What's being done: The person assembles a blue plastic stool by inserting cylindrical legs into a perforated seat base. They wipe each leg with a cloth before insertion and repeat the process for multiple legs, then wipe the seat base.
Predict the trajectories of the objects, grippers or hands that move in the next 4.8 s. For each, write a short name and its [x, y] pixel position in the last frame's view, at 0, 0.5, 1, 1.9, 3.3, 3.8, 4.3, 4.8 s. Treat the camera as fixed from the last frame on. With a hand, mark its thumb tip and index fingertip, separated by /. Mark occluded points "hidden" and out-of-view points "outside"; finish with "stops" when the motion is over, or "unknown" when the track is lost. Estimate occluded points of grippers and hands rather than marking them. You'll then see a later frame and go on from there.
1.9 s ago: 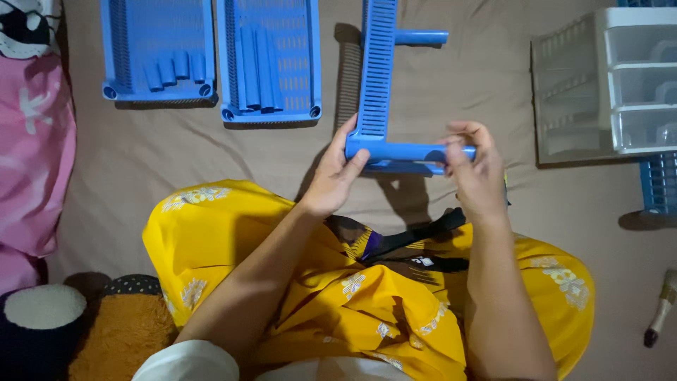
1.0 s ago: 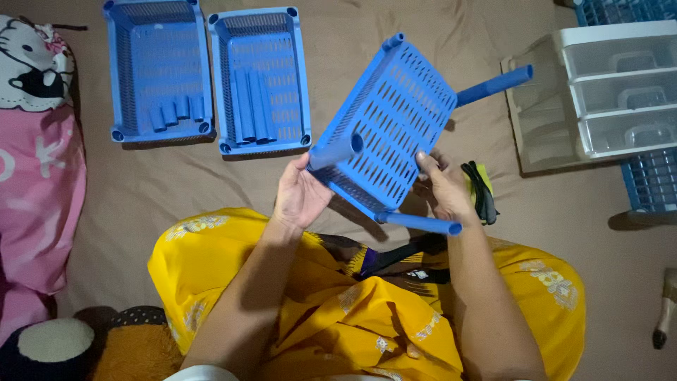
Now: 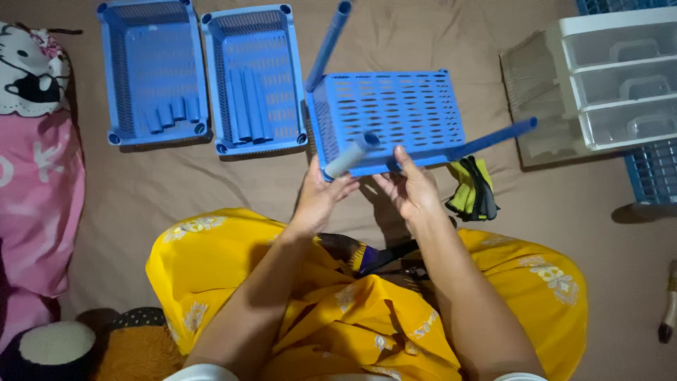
blue perforated plastic basket with legs: [386, 119] [366, 118] [336, 115] [372, 120] [380, 98] [379, 84] stops
blue plastic tube leg: [253, 105] [253, 105] [253, 105] [253, 105] [253, 105] [253, 105] [253, 105] [237, 90]
left hand: [347, 175]/[337, 148] [307, 147]/[307, 131] [312, 143]/[313, 132] [370, 190]/[341, 142] [330, 157]/[324, 143] [302, 148]/[300, 137] [261, 138]/[243, 132] [247, 122]/[248, 121]
right hand: [399, 148]/[394, 147] [436, 145]/[428, 146] [429, 170]/[410, 165] [422, 157]/[409, 156] [409, 150]/[404, 156] [404, 148]/[401, 151] [314, 185]/[315, 177] [288, 170]/[287, 150]

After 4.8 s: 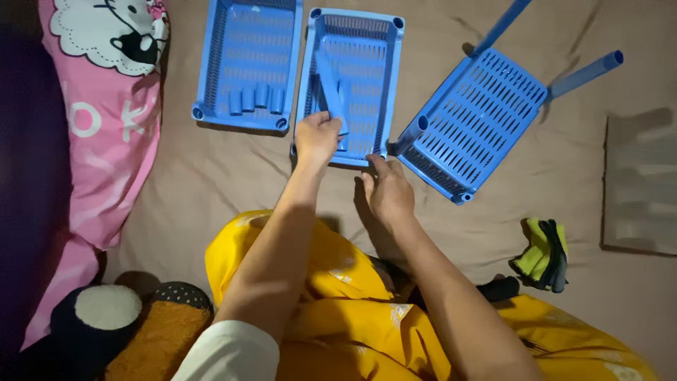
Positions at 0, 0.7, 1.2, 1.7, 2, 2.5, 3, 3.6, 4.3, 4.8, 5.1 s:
blue plastic tube leg: [329, 89] [399, 165] [422, 188] [426, 188] [435, 211] [430, 207] [426, 209] [419, 190] [430, 206] [430, 210] [428, 198]
yellow-green and black cloth: [542, 254] [542, 254] [541, 218] [490, 228] [488, 203] [490, 204] [484, 210] [427, 241] [466, 220] [487, 209] [456, 222]
left hand: [338, 121]/[337, 120] [401, 201]/[400, 174] [426, 212]/[427, 195] [428, 218]/[425, 187] [430, 233]/[440, 208] [420, 211]/[437, 202] [421, 203]/[429, 212] [409, 192]/[429, 194] [422, 207]/[432, 194] [427, 211]/[435, 196] [418, 199]/[432, 192]
right hand: [365, 176]/[369, 157] [534, 197]/[541, 192] [528, 205]/[548, 199] [464, 220]/[471, 203] [464, 207]/[474, 189] [467, 209]/[474, 188] [465, 213]/[474, 193] [425, 250]/[424, 228] [456, 220]/[465, 200] [467, 210]/[482, 188] [446, 231]/[452, 210]

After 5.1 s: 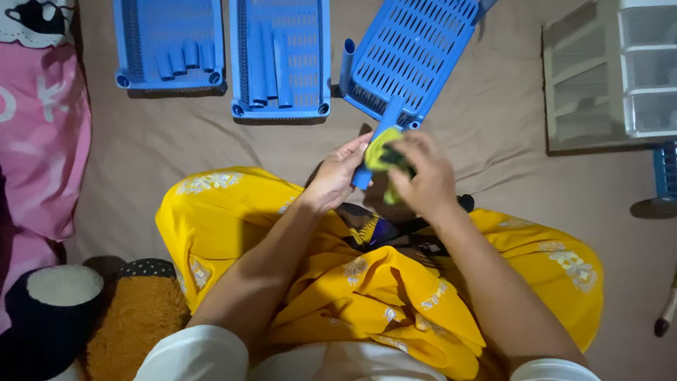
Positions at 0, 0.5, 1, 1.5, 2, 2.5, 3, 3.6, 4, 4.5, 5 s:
blue plastic tube leg: [379, 143] [376, 147] [375, 151] [375, 155] [370, 146] [373, 141] [373, 148] [376, 154] [372, 157] [369, 141] [373, 155]
yellow-green and black cloth: [387, 159] [382, 161] [424, 136] [411, 140] [376, 166] [362, 193] [376, 167] [405, 147] [399, 147] [360, 192] [408, 145]
left hand: [364, 145]/[379, 135] [359, 140]/[376, 136] [363, 147]/[379, 147] [367, 150]/[383, 151] [355, 141]/[373, 146] [357, 139]/[372, 144] [358, 142]/[372, 139] [370, 151]/[379, 140] [366, 145]/[382, 144] [356, 137]/[371, 146] [365, 149]/[379, 141]
right hand: [392, 172]/[394, 150] [387, 174]/[388, 152] [417, 144]/[429, 123] [419, 149]/[426, 123] [387, 179]/[385, 157] [368, 203]/[363, 185] [381, 181]/[379, 160] [407, 153]/[415, 133] [397, 161]/[402, 130] [372, 196]/[365, 170] [404, 153]/[414, 129]

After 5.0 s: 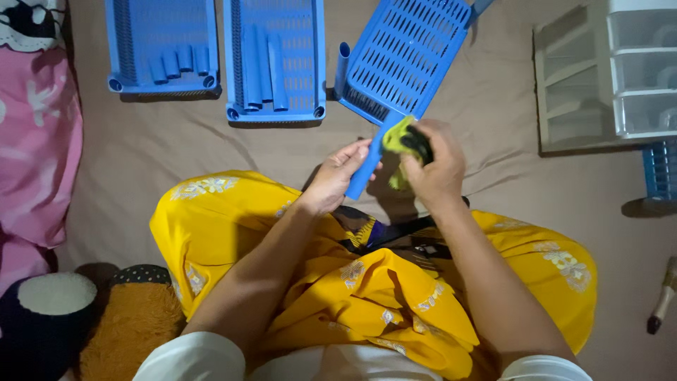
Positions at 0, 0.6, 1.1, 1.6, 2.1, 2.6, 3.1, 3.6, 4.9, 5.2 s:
blue perforated plastic basket with legs: [405, 54] [405, 54] [405, 54] [405, 54] [405, 54] [405, 54] [405, 54] [407, 54] [396, 47] [391, 48]
blue plastic tube leg: [371, 157] [373, 158] [362, 152] [364, 153] [367, 159] [387, 158] [416, 119] [408, 121] [500, 92] [508, 71]
yellow-green and black cloth: [406, 146] [409, 146] [367, 182] [366, 186] [488, 150] [534, 172] stops
left hand: [363, 150]/[377, 143] [365, 152]/[379, 145] [351, 142]/[368, 145] [356, 143]/[368, 144] [364, 153]/[373, 143] [377, 156]/[380, 153] [357, 152]/[362, 149] [365, 144]/[368, 136] [371, 89]/[362, 44] [369, 80]/[353, 33]
right hand: [402, 154]/[411, 131] [408, 152]/[418, 128] [371, 191]/[370, 163] [371, 195]/[369, 168] [481, 142]/[508, 125] [391, 153]/[387, 158] [402, 130]/[412, 119] [396, 129]/[407, 120] [521, 82]/[562, 61] [520, 63]/[587, 37]

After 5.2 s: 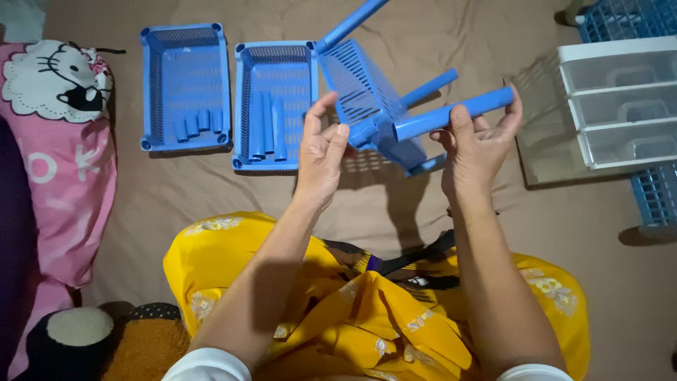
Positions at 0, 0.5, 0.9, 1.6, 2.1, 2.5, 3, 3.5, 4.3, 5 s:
blue plastic tube leg: [454, 114] [447, 115] [442, 119] [441, 130] [442, 136] [434, 139] [433, 145] [434, 145] [428, 146] [427, 147]
left hand: [346, 127]/[333, 95] [359, 135]/[355, 103] [366, 141]/[351, 93] [367, 143]/[354, 96] [369, 149]/[359, 103] [382, 157]/[346, 92] [394, 160]/[339, 90] [393, 160]/[339, 90] [395, 163]/[341, 91] [379, 140]/[340, 90]
right hand: [457, 107]/[510, 87] [452, 108]/[504, 91] [446, 112]/[496, 96] [468, 122]/[492, 114] [472, 127]/[484, 117] [463, 131]/[477, 121] [453, 138]/[467, 133] [451, 138]/[468, 134] [445, 140]/[462, 135] [444, 141]/[457, 136]

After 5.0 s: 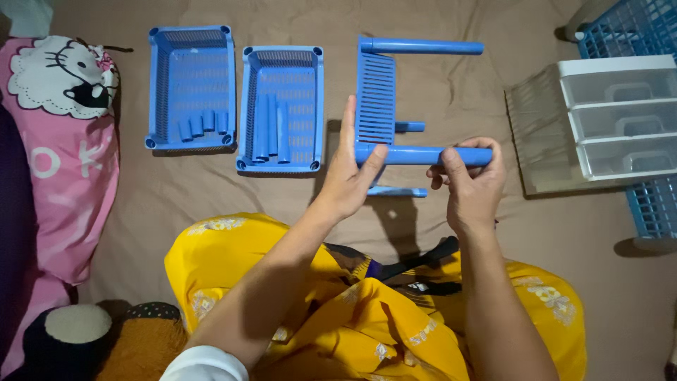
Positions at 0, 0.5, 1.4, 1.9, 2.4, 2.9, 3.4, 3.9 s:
blue perforated plastic basket with legs: [376, 109] [361, 104] [404, 126] [389, 137] stops
blue plastic tube leg: [432, 156] [420, 143] hidden hidden hidden hidden hidden hidden
yellow-green and black cloth: [490, 223] [490, 223] [490, 223] [490, 223] [472, 121] [354, 165] [352, 124] [343, 117]
left hand: [384, 147]/[347, 96] [363, 133]/[330, 91] [347, 158]/[341, 136] [339, 159]/[340, 147] stops
right hand: [449, 150]/[461, 146] [461, 154]/[457, 123] [437, 142]/[430, 145] [451, 165]/[469, 158] [479, 129]/[491, 109] [365, 191]/[360, 162] [365, 141]/[363, 119] [352, 127]/[353, 101]

